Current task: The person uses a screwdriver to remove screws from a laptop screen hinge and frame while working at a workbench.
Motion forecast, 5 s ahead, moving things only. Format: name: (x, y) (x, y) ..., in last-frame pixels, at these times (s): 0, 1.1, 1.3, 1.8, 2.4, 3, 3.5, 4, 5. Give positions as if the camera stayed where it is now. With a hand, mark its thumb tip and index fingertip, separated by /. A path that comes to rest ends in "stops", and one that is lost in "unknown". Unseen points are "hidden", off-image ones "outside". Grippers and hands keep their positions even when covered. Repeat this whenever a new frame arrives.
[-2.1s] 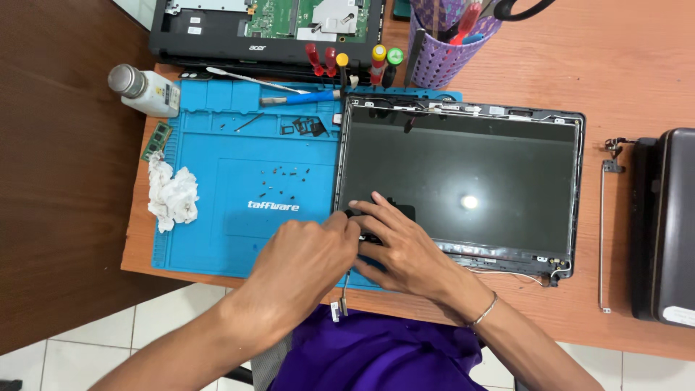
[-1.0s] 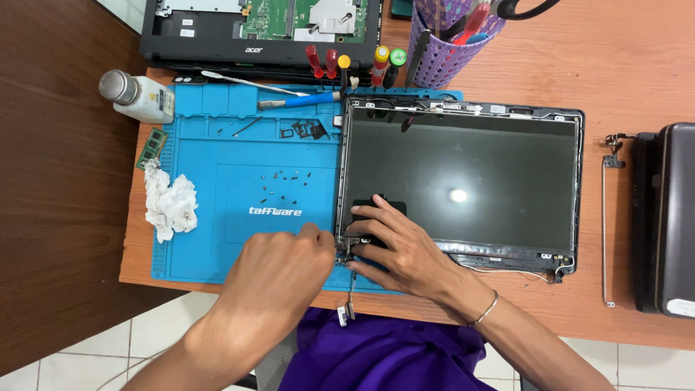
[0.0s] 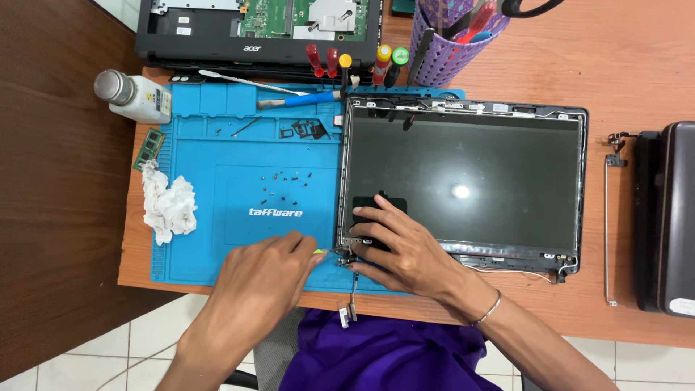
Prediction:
green-handled screwdriver: (320, 252) (305, 256) (312, 251) (330, 240) (321, 244) (314, 246) (319, 251) (313, 251) (304, 277)
metal hinge with long thin rail: (345, 248) (345, 248) (345, 248) (345, 248) (345, 254) (344, 249) (345, 250) (346, 250) (331, 249)
left hand: (319, 258)/(298, 261) (316, 255)/(318, 255) (319, 250)/(334, 251) (324, 252)/(349, 254) (337, 256)/(350, 252) (337, 260)/(352, 252) (337, 264)/(354, 258) (339, 264)/(352, 255) (327, 269)/(319, 258)
right hand: (354, 270)/(356, 251) (348, 270)/(361, 247) (347, 269)/(365, 250) (351, 271)/(362, 246) (357, 264)/(355, 245) (357, 259)/(356, 247) (358, 262)/(357, 248) (358, 264)/(359, 252) (348, 254)/(342, 230)

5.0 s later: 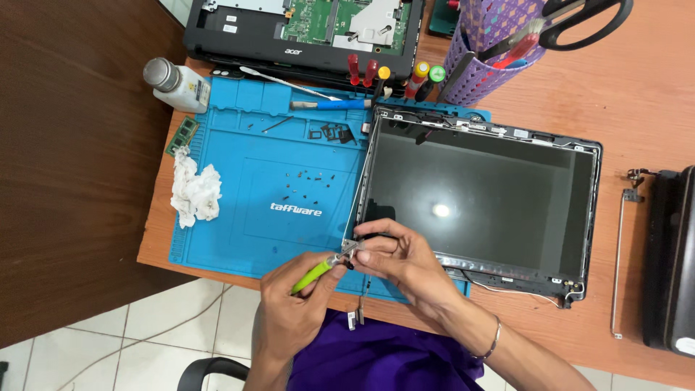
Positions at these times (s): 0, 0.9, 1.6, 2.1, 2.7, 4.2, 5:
green-handled screwdriver: (318, 273) (310, 270) (308, 241) (310, 245) (328, 241) (315, 232) (310, 231)
metal hinge with long thin rail: (349, 249) (344, 248) (342, 246) (343, 246) (341, 245) (331, 244) (329, 244)
left hand: (341, 268)/(334, 257) (331, 274)/(326, 245) (295, 250)/(293, 240) (296, 255)/(295, 243) (294, 239)/(305, 236) (310, 230)/(283, 228) (306, 238)/(289, 226)
right hand: (361, 256)/(356, 233) (351, 260)/(346, 238) (348, 258)/(344, 242) (348, 258)/(343, 242) (347, 256)/(342, 241) (337, 248)/(333, 239) (334, 246)/(331, 235)

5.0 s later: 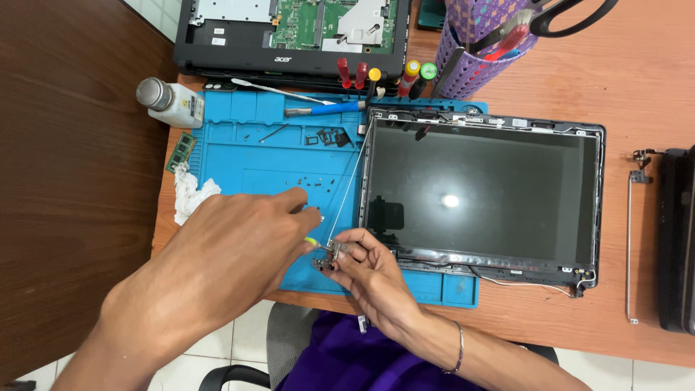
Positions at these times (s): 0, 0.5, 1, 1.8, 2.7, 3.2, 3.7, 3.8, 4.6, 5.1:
green-handled screwdriver: (313, 242) (317, 225) (330, 274) (350, 279) (364, 283) (327, 285) (335, 262) (338, 262) hidden hidden
metal hinge with long thin rail: (333, 251) (335, 251) (344, 254) (361, 255) (368, 252) (365, 253) (365, 253) (365, 253) hidden hidden
left hand: (309, 250)/(291, 239) (297, 252)/(276, 242) (320, 277)/(328, 256) (339, 281)/(344, 261) (345, 284)/(356, 264) (333, 289)/(333, 277) (322, 273)/(321, 262) (325, 271)/(321, 265) (345, 278)/(343, 276) (349, 279)/(348, 277)
right hand: (339, 253)/(336, 242) (339, 252)/(333, 237) (354, 260)/(347, 259) (400, 277)/(382, 261) (391, 273)/(379, 250) (385, 273)/(376, 251) (376, 265)/(376, 253) (378, 266)/(376, 253) (385, 272)/(383, 257) (386, 273)/(387, 262)

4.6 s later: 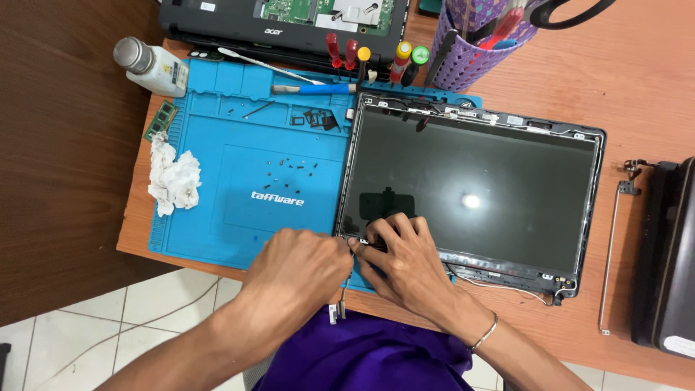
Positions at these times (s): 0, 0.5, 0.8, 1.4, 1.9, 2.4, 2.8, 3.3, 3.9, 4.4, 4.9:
left hand: (320, 268)/(319, 266) (324, 270)/(323, 268) (321, 272)/(322, 265) (332, 253)/(320, 258) (318, 260)/(323, 245) (325, 267)/(327, 257) (319, 264)/(323, 252) (324, 260)/(323, 264) (323, 263)/(321, 267) (315, 265)/(316, 266) (324, 266)/(334, 249)

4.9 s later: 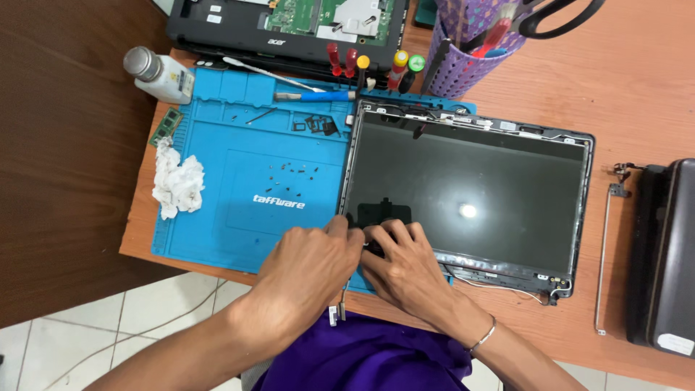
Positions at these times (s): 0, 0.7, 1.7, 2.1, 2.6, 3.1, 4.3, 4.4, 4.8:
green-handled screwdriver: hidden hidden (261, 231) (254, 229) (247, 226) (240, 223) (302, 233) (310, 234) (331, 237)
left hand: (324, 265)/(333, 249) (317, 267)/(325, 252) (253, 243)/(253, 224) (254, 249)/(264, 212) (257, 257)/(275, 209) (239, 232)/(242, 215) (289, 245)/(295, 224) (298, 247)/(304, 224) (319, 250)/(325, 226)
right hand: (365, 268)/(365, 256) (364, 267)/(359, 253) (361, 262)/(349, 243) (359, 262)/(345, 243) (353, 248)/(341, 236) (324, 184)/(319, 166) (350, 219)/(353, 210) (358, 223)/(361, 214) (375, 226)/(380, 219)

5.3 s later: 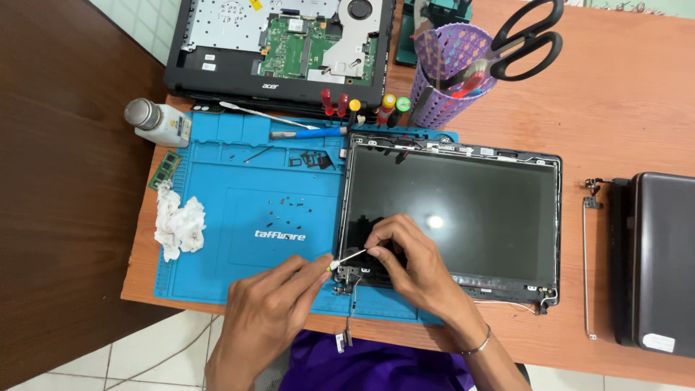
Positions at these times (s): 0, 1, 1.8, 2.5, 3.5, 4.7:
green-handled screwdriver: (335, 264) (328, 222) (311, 270) (320, 280) (325, 288) (310, 278)
left hand: (324, 279)/(328, 257) (325, 226)/(332, 219) (320, 265)/(324, 264) (324, 276)/(328, 272) (332, 285)/(337, 277) (316, 278)/(311, 273)
right hand: (371, 250)/(375, 244) (372, 294)/(369, 256) (376, 293)/(357, 273) (376, 294)/(353, 271) (375, 288)/(357, 275) (376, 294)/(354, 272)

